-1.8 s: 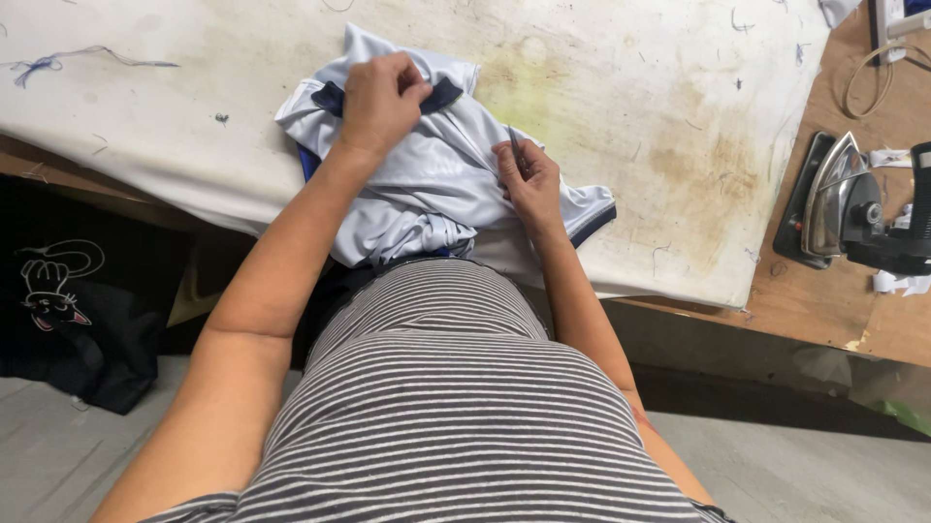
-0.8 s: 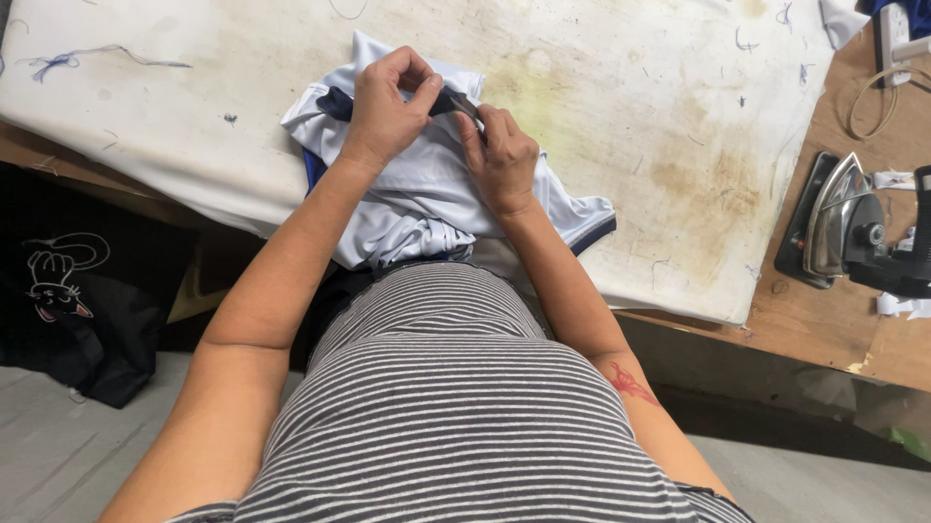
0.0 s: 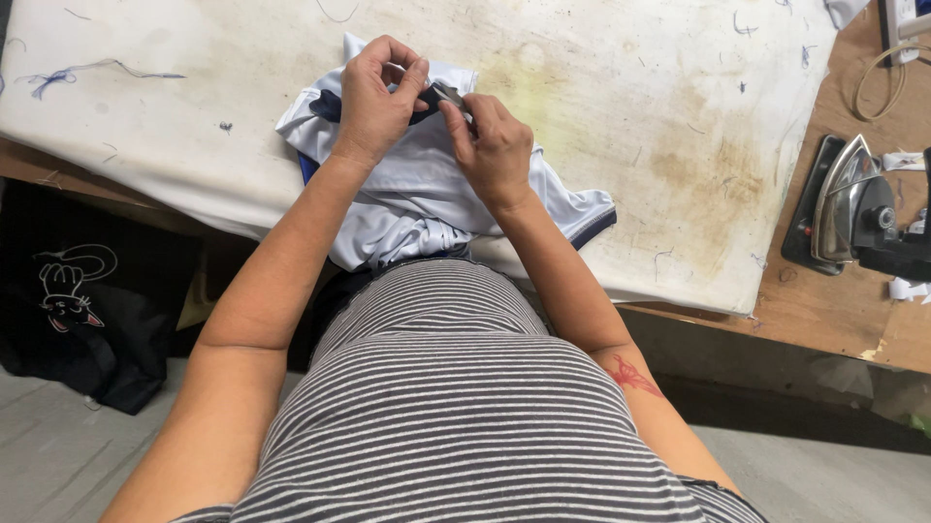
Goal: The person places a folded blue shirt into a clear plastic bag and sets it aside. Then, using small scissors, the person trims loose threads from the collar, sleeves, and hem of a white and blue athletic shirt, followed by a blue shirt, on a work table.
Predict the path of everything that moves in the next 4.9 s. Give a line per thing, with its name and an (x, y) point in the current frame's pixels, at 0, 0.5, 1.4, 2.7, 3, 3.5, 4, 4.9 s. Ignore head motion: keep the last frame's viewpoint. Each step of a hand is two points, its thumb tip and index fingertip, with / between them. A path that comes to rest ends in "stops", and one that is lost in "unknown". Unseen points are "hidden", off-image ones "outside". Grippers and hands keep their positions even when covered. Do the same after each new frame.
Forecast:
blue athletic shirt with white inside: (425, 174) (429, 167) (413, 144) (388, 127) stops
small thread snips: (454, 99) (506, 74) (480, 67) (418, 37) (419, 40) (423, 44) (422, 43) (419, 35)
left hand: (426, 60)/(418, 68) (370, 27)/(361, 7) (410, 42)/(401, 47) (399, 37)/(393, 30) (396, 32)/(394, 30) (404, 52)/(400, 38) (389, 50)/(397, 26) (392, 32)/(396, 33)
right hand: (445, 104)/(463, 106) (502, 79)/(496, 96) (482, 68)/(473, 86) (408, 47)/(437, 59) stops

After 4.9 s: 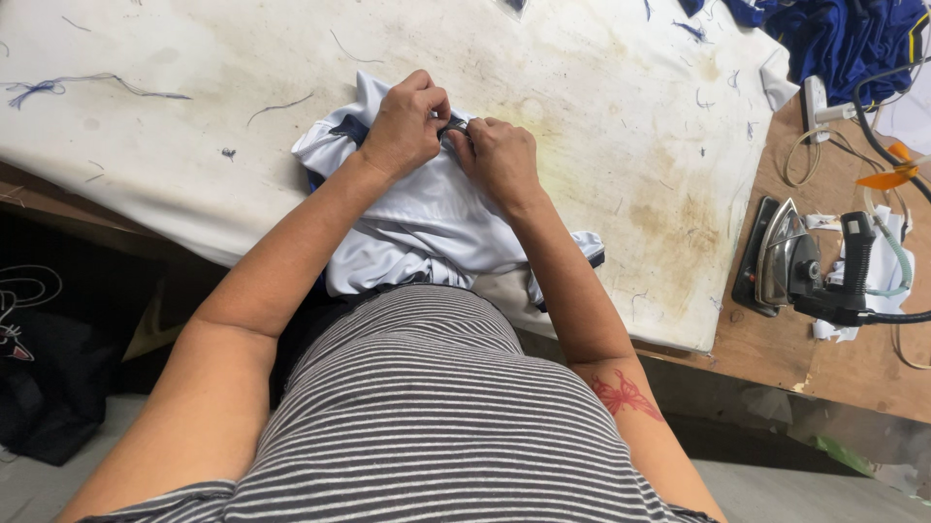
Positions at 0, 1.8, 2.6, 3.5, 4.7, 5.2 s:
blue athletic shirt with white inside: (428, 206) (537, 149) (440, 177) (484, 160) (470, 173) (418, 169)
small thread snips: (461, 125) (744, 181) (671, 259) hidden (673, 250) (673, 250)
left hand: (434, 118)/(439, 120) (339, 154)/(368, 144) (353, 215)/(366, 208) (460, 183)/(474, 173) (318, 211)/(327, 208) (246, 169)/(255, 154)
right hand: (451, 136)/(474, 146) (728, 183)/(727, 164) (652, 249)/(638, 248) (627, 246)/(637, 238) (433, 237)/(440, 235) (539, 132)/(534, 129)

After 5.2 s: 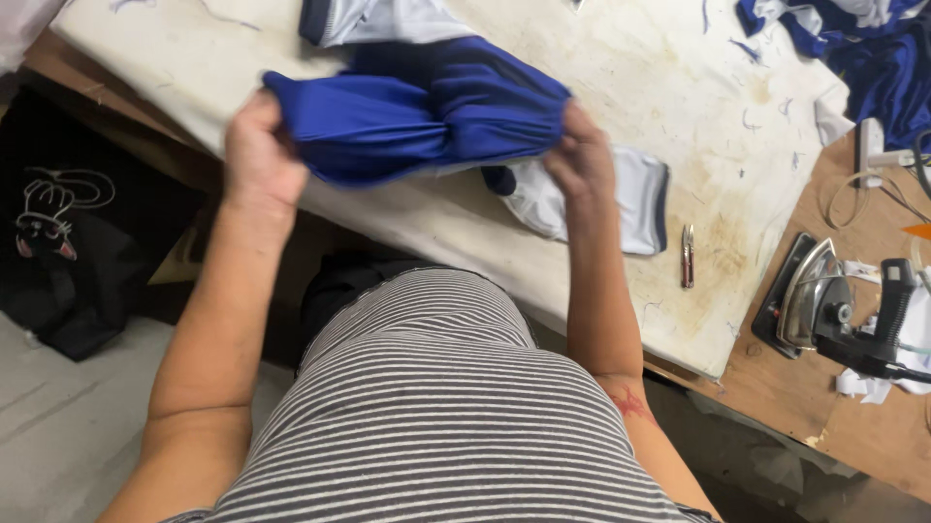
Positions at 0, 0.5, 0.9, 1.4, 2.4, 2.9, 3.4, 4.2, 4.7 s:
blue athletic shirt with white inside: (444, 123) (564, 161) (679, 74) (626, 92) (664, 130) (625, 140) (570, 42) (527, 0) (521, 19)
left hand: (282, 89)/(293, 75) (716, 320)/(731, 317) (509, 285)/(538, 293) (405, 181)/(406, 164) (627, 279)/(674, 271) (629, 308)/(671, 290) outside outside outside
right hand: (568, 111)/(564, 107) (522, 123)/(518, 104) outside outside (655, 112)/(646, 84) (613, 120)/(598, 95) (850, 91)/(828, 66) (536, 118)/(546, 94) (520, 180)/(525, 165)

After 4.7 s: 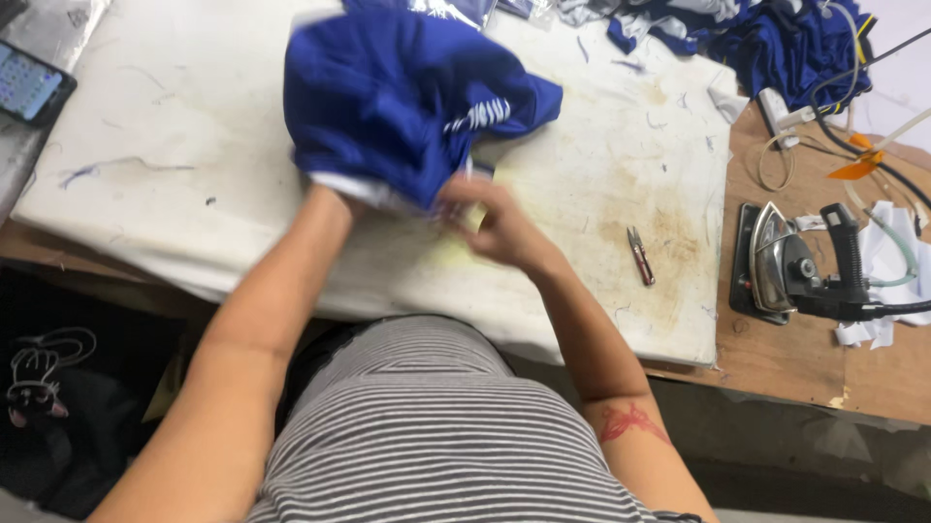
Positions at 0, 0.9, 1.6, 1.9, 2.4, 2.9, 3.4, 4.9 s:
blue athletic shirt with white inside: (407, 102) (524, 211) (377, 162) (422, 48) (378, 126) (341, 151) (360, 142) (434, 118)
small thread snips: (640, 256) (640, 256) (640, 256) (640, 256) (640, 256) (640, 256) (640, 256) (602, 165)
left hand: (388, 78)/(406, 85) (561, 205)/(574, 217) unknown
right hand: (447, 231)/(448, 217) (428, 168)/(410, 173) (528, 206)/(514, 215) (881, 16)/(866, 14) (565, 241)/(575, 244) (525, 233)/(534, 232) (573, 271)/(567, 272) (540, 176)/(543, 167)

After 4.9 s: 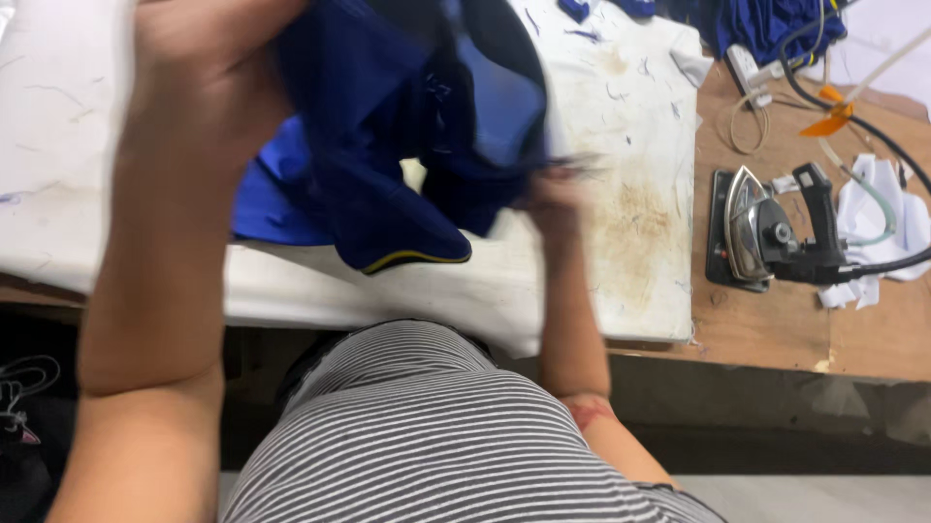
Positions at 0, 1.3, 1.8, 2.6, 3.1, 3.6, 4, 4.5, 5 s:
blue athletic shirt with white inside: (400, 131) (402, 243) (409, 239) (399, 246) stops
small thread snips: (570, 167) (532, 172) (469, 190) (387, 143) (389, 155) (384, 171) (377, 184) stops
right hand: (514, 177)/(517, 167) (520, 169)/(530, 174) (476, 180)/(478, 166) (387, 154)/(384, 142) (395, 163)/(397, 161) (387, 183)/(401, 177) (384, 193)/(398, 186) (384, 189)/(399, 184) (383, 182)/(397, 178)

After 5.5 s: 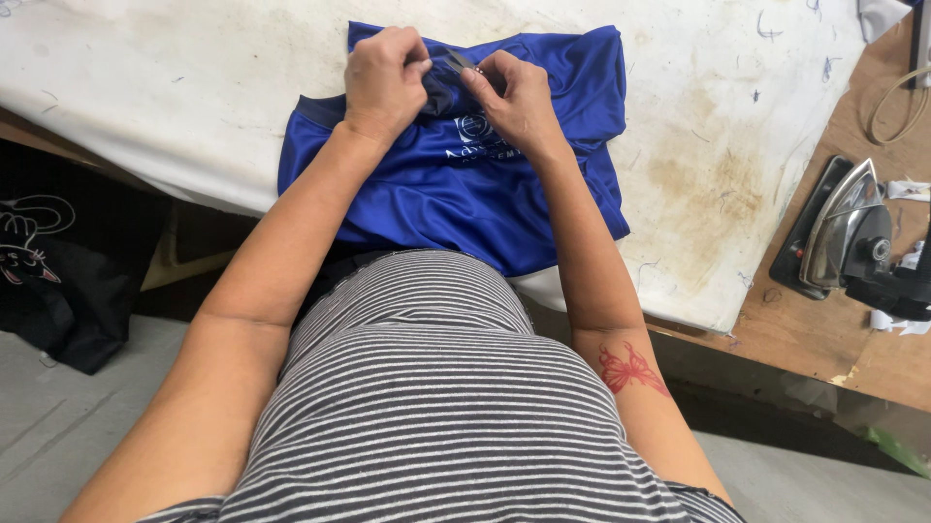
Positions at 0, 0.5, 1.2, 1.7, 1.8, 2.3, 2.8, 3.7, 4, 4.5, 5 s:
small thread snips: (468, 67) (491, 56) (447, 54) (560, 7) outside (481, 54) (476, 64) (465, 70) (486, 54) (538, 5) (520, 14)
left hand: (426, 61)/(419, 61) (413, 50)/(410, 57) (428, 90)/(412, 50) (459, 75)/(448, 42) (457, 78)/(446, 42) (461, 69)/(455, 27) (456, 64)/(449, 26) (448, 67)/(439, 28) (450, 66)/(444, 34) (438, 61)/(438, 35) (451, 59)/(453, 38)
right hand: (465, 73)/(479, 77) (460, 69)/(482, 60) (436, 68)/(444, 68) (514, 25)/(517, 36) outside/(554, 11) (486, 59)/(492, 66) (483, 70)/(492, 72) (474, 75)/(479, 77) (477, 67)/(481, 56) (511, 8)/(512, 13) (473, 26)/(482, 38)

